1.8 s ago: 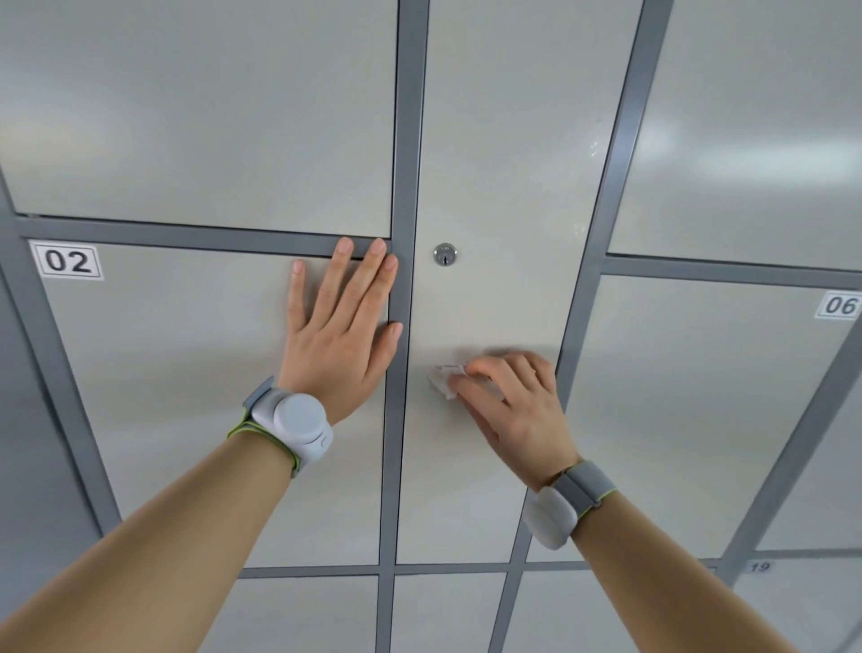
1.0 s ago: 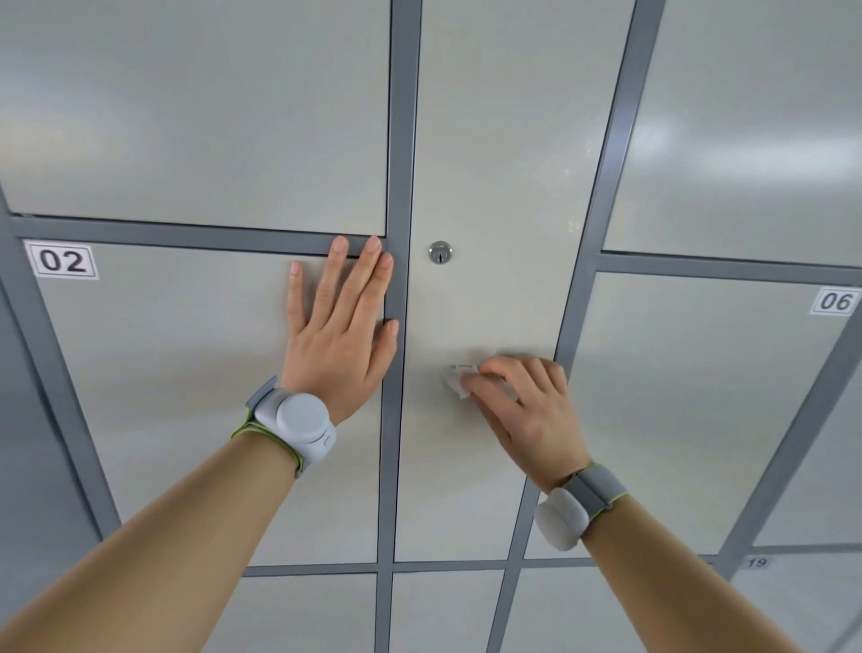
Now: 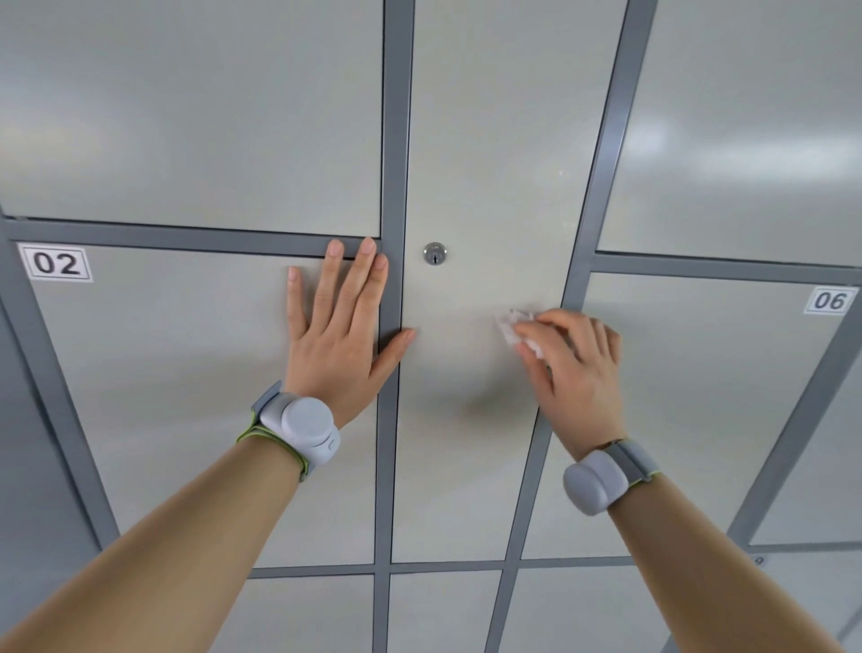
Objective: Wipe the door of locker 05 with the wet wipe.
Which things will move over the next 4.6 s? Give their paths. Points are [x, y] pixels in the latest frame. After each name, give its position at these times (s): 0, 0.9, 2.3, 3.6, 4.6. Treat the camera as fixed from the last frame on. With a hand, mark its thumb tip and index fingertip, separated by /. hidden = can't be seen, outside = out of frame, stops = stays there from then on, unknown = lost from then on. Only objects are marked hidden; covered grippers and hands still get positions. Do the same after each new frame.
crumpled white wet wipe: [517, 327] [525, 339] [482, 421] [508, 351] [482, 355]
left hand: [405, 316]/[368, 253] [404, 317]/[367, 254] [392, 359]/[372, 299] stops
right hand: [530, 339]/[522, 326] [537, 350]/[532, 337] [508, 430]/[493, 418] [523, 361]/[516, 351] [506, 370]/[494, 355]

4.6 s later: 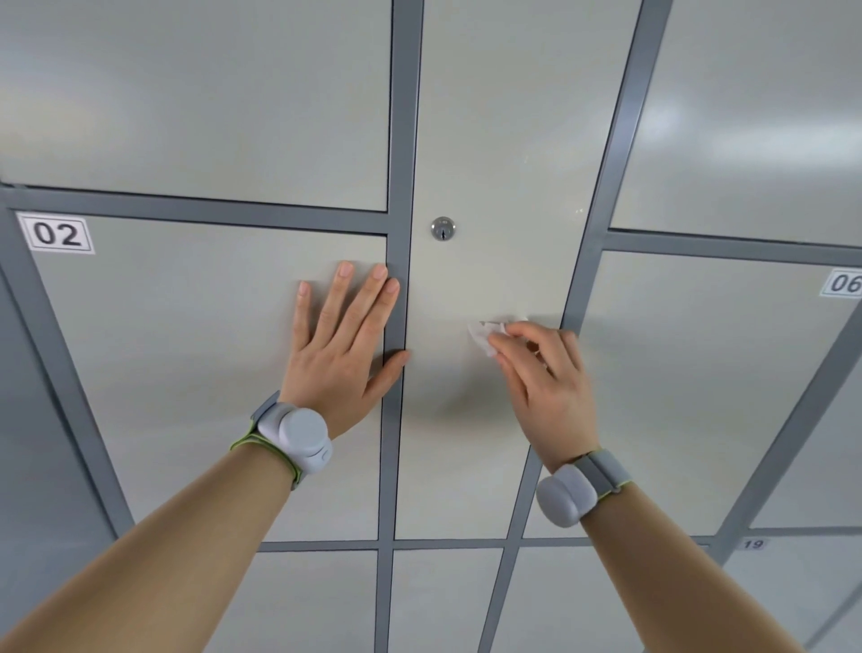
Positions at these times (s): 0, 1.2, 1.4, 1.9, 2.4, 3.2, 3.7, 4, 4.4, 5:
crumpled white wet wipe: [489, 335] [443, 399] [464, 361] [428, 384] [444, 351] [439, 393] [428, 429] [435, 422] [467, 382] [481, 402]
left hand: [400, 336]/[382, 277] [399, 338]/[381, 278] [396, 338]/[379, 278] [382, 360]/[376, 305] [379, 358]/[373, 305] [379, 359]/[374, 305] [380, 360]/[376, 304] [381, 364]/[375, 306] [392, 367]/[378, 305] [391, 392]/[381, 336]
right hand: [513, 351]/[501, 335] [472, 409]/[448, 397] [490, 375]/[464, 360] [458, 395]/[434, 380] [474, 367]/[450, 350] [469, 402]/[445, 389] [459, 437]/[433, 427] [466, 433]/[441, 422] [490, 394]/[474, 379] [504, 405]/[486, 395]

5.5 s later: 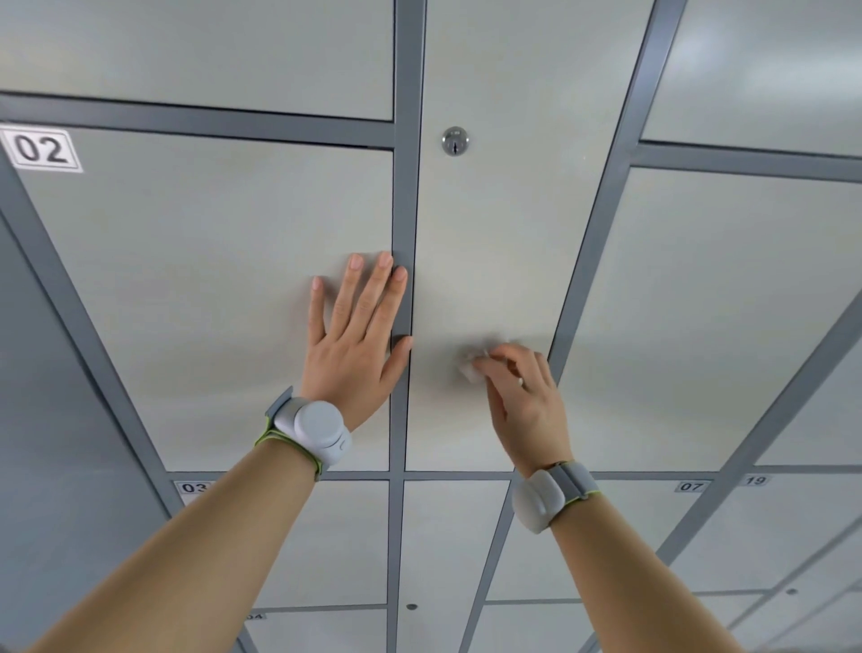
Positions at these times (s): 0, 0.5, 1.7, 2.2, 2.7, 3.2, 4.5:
crumpled white wet wipe: [474, 365] [514, 327] [497, 408] [492, 368] [481, 393] [464, 399] [461, 381]
left hand: [400, 325]/[389, 264] [401, 325]/[390, 266] [397, 352]/[387, 298] [397, 352]/[387, 298] [398, 352]/[388, 299] [398, 352]/[388, 299] [390, 363]/[383, 309]
right hand: [500, 373]/[482, 360] [539, 339]/[522, 327] [526, 428]/[506, 412] [515, 373]/[500, 366] [508, 403]/[492, 390] [494, 415]/[473, 405] [480, 388]/[468, 382]

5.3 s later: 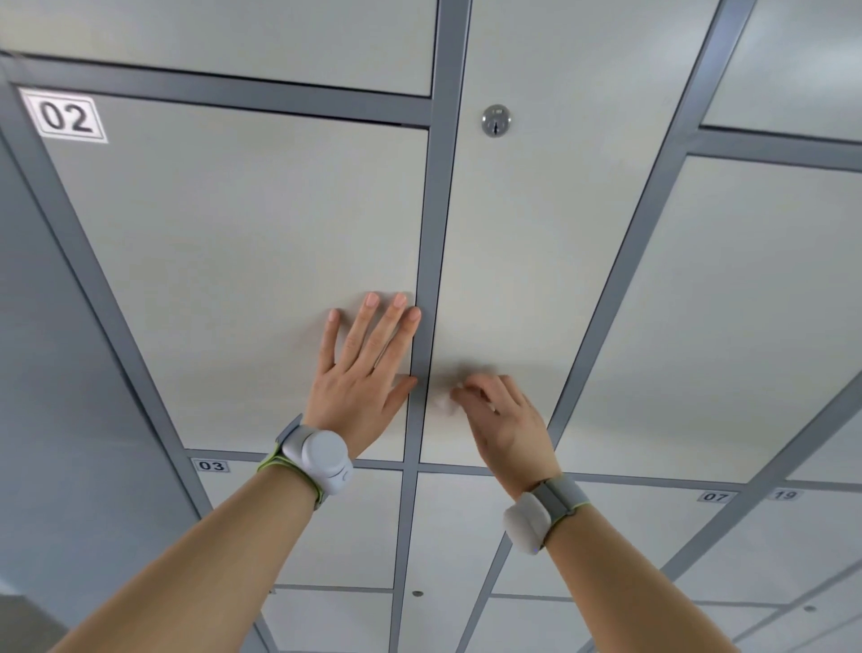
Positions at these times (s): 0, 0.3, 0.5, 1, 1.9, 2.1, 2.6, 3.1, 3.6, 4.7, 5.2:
crumpled white wet wipe: [450, 397] [441, 386] [432, 428] [430, 407] [441, 413] [445, 459] [464, 414] [474, 461] [506, 423] [506, 471] [553, 356]
left hand: [407, 362]/[402, 304] [407, 362]/[402, 304] [409, 363]/[402, 304] [408, 364]/[403, 305] [409, 365]/[404, 306] [409, 364]/[404, 307] [408, 364]/[403, 307] [420, 391]/[435, 337] [450, 408]/[478, 363] [459, 405]/[477, 354] [481, 338]/[509, 292]
right hand: [482, 408]/[460, 397] [475, 397]/[454, 385] [468, 433]/[445, 425] [468, 421]/[443, 406] [484, 424]/[455, 414] [479, 464]/[460, 462] [504, 431]/[477, 415] [507, 481]/[485, 467] [526, 438]/[505, 420] [531, 495]/[511, 472] [580, 369]/[564, 356]

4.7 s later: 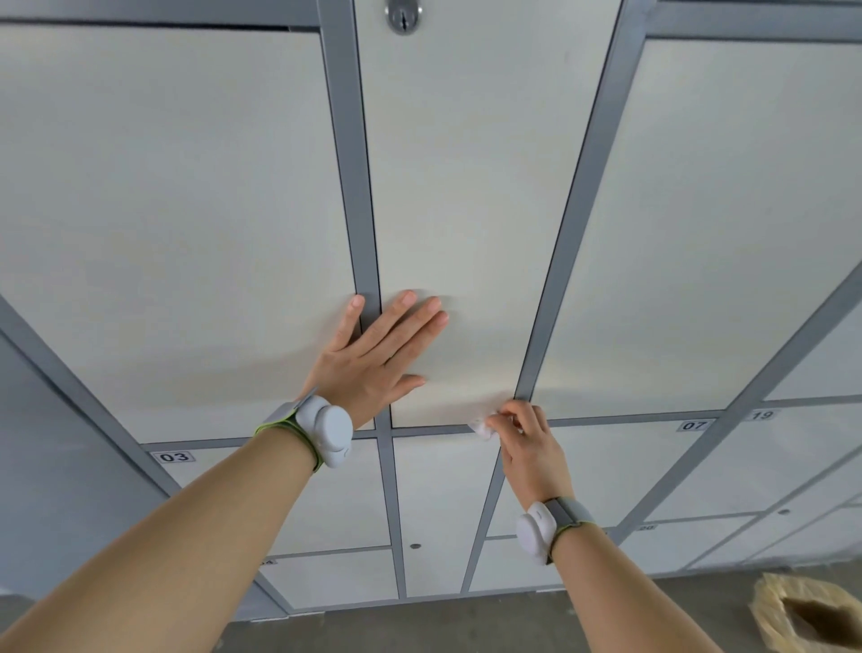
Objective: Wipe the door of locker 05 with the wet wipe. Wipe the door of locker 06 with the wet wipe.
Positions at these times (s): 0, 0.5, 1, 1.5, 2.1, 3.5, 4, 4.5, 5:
crumpled white wet wipe: [482, 427] [513, 304] outside hidden hidden hidden hidden hidden hidden
left hand: [424, 367]/[434, 311] [432, 293]/[453, 237] outside unknown
right hand: [510, 447]/[486, 427] [544, 315]/[525, 302] outside unknown

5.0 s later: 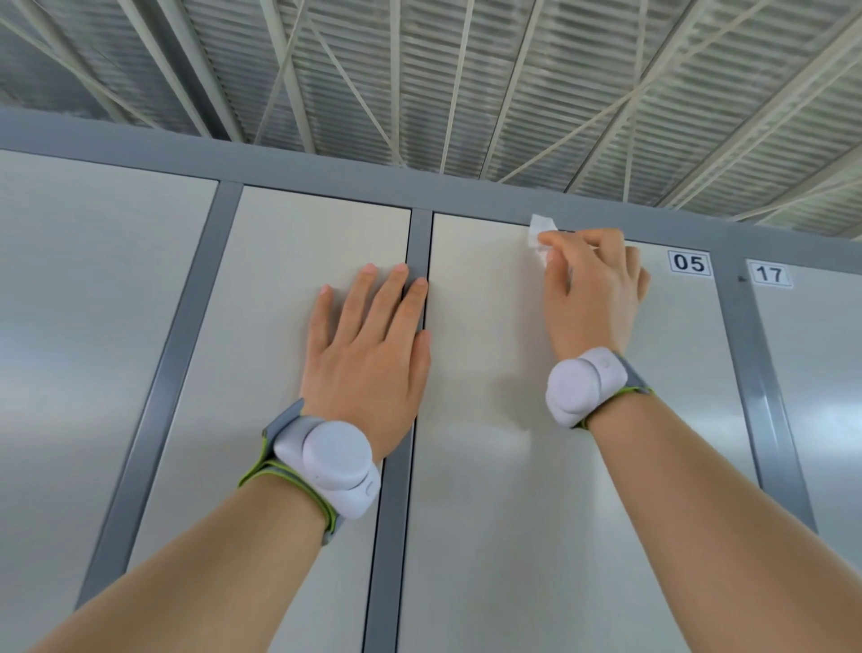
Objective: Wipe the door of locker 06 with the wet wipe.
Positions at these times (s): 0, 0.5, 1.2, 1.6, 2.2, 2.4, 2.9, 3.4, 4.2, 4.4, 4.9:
crumpled white wet wipe: [541, 237] [540, 244] [531, 263] [546, 266] [563, 264] [544, 260] [552, 244] [579, 244] [594, 266] [581, 267] [604, 277]
left hand: [413, 327]/[409, 281] [414, 328]/[409, 283] [474, 328]/[443, 281] [486, 333]/[467, 287] [486, 335]/[486, 292] stops
right hand: [559, 258]/[546, 240] [539, 262]/[538, 247] [532, 279]/[529, 265] [558, 295]/[544, 265] [569, 290]/[559, 270] [553, 280]/[544, 262] [556, 257]/[553, 236] [578, 259]/[576, 240] [588, 279]/[591, 257] [581, 279]/[577, 254] [602, 286]/[602, 267]

